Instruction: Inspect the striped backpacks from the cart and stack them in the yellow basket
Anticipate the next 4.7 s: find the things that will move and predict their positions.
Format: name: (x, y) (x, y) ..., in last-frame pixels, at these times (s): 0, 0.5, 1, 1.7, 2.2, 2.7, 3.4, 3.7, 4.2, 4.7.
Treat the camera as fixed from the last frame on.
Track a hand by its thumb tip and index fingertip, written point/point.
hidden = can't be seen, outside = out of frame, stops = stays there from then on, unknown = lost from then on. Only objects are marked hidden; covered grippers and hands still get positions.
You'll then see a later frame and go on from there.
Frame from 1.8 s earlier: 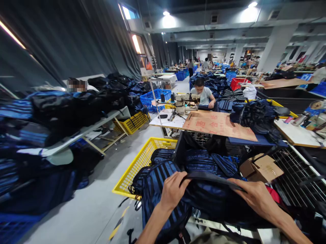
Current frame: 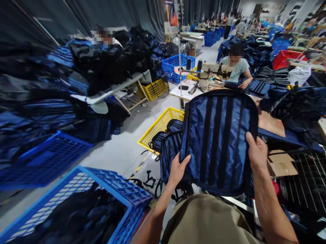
blue striped backpack: (220, 142) (180, 157) (174, 156) stops
blue striped backpack: hidden (256, 71) (256, 71) (201, 157) (205, 158) (225, 157) (232, 170) (246, 169) (261, 165) (224, 167)
left hand: (190, 156)/(188, 153) (174, 171)/(167, 164) (188, 160)/(184, 155) (183, 165)/(181, 157) (185, 162)/(182, 156) (226, 147)/(222, 149) (238, 171)/(230, 176) (236, 162)/(228, 167) (187, 139)/(179, 132) unknown
right hand: (247, 133)/(243, 136) (215, 162)/(218, 166) (223, 174)/(223, 177) (211, 162)/(216, 159) (212, 160)/(211, 159) (228, 167)/(227, 166) (240, 171)/(233, 179) (261, 165)/(254, 173) (286, 170)/(273, 170) (233, 182)/(226, 178)

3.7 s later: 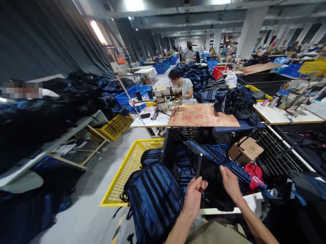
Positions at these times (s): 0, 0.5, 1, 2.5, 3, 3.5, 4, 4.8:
blue striped backpack: (211, 178) (223, 165) (197, 185) (205, 177) (217, 185) (212, 173) (201, 187) (165, 175)
left hand: (198, 177)/(196, 186) (148, 177)/(139, 173) unknown
right hand: (222, 167)/(223, 176) (239, 161)/(235, 165) (208, 197)/(203, 196) (227, 162)/(223, 156) (233, 155)/(226, 150) (243, 148)/(239, 146) (224, 182)/(220, 178) (188, 166)/(195, 170)

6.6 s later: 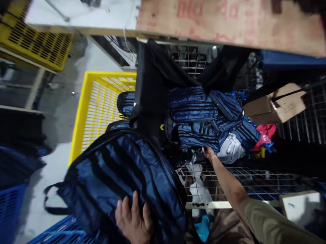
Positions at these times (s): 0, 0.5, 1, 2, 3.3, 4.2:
blue striped backpack: (196, 138) (210, 144) outside hidden hidden hidden
left hand: (146, 203)/(135, 195) outside/(159, 218) unknown
right hand: (206, 141)/(205, 142) (244, 157)/(241, 156) (315, 241)/(305, 223) unknown

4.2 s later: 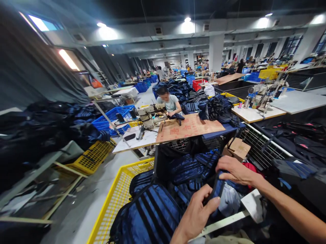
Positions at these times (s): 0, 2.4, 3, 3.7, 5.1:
blue striped backpack: (216, 190) (230, 180) (219, 191) (207, 179) (188, 238)
left hand: (219, 199)/(215, 204) (173, 206)/(181, 200) (159, 196)/(162, 194) (152, 229)/(154, 223) unknown
right hand: (220, 181)/(215, 174) (233, 186)/(230, 179) (219, 184)/(216, 180) (214, 156)/(215, 159) (166, 209)/(171, 212)

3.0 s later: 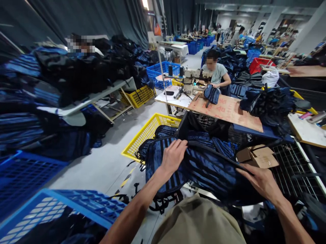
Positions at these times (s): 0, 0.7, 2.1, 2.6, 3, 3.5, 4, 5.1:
blue striped backpack: (222, 175) (222, 159) (167, 168) (144, 160) (146, 117) (152, 151) stops
blue striped backpack: hidden hidden hidden hidden hidden (208, 174) (208, 174) (200, 161)
left hand: (187, 147)/(188, 147) (182, 164)/(180, 161) unknown
right hand: (241, 172)/(237, 167) (251, 147)/(246, 150) (178, 158)/(179, 162) (157, 147)/(160, 147) (162, 104)/(164, 104) (196, 164)/(199, 167) (204, 163)/(204, 164) (215, 154)/(217, 155)

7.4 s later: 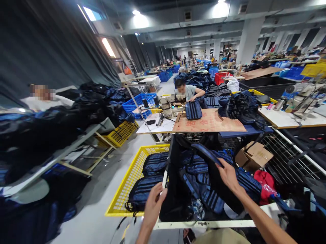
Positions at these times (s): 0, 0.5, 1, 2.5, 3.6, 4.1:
blue striped backpack: (214, 176) (193, 199) (211, 197) (200, 198) (209, 187) (200, 194)
left hand: (165, 189)/(162, 183) (188, 175)/(183, 172) (190, 206)/(189, 207) (176, 203)/(179, 196) (143, 189)/(147, 188) (162, 198)/(169, 191)
right hand: (216, 165)/(214, 160) (201, 200)/(197, 190) (210, 191)/(213, 187) (203, 192)/(185, 190) (229, 172)/(228, 167) (204, 195)/(201, 190)

